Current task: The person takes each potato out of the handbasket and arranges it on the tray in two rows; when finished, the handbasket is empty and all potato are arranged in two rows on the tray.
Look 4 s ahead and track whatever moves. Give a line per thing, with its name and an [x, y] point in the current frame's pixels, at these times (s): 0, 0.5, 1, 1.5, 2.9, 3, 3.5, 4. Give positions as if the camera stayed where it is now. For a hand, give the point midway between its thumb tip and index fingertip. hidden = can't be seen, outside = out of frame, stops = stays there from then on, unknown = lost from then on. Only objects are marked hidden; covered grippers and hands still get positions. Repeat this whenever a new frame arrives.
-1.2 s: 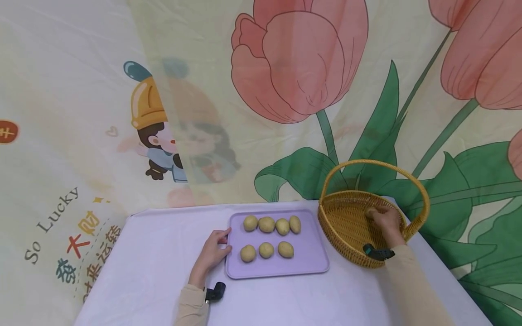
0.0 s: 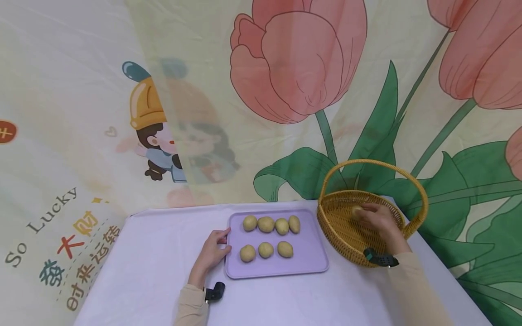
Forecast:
small yellow potato: [357, 212] [347, 213] [333, 219] [321, 228] [301, 243] stops
right hand: [359, 209] [348, 210] [335, 216] [322, 227] [301, 244] stops

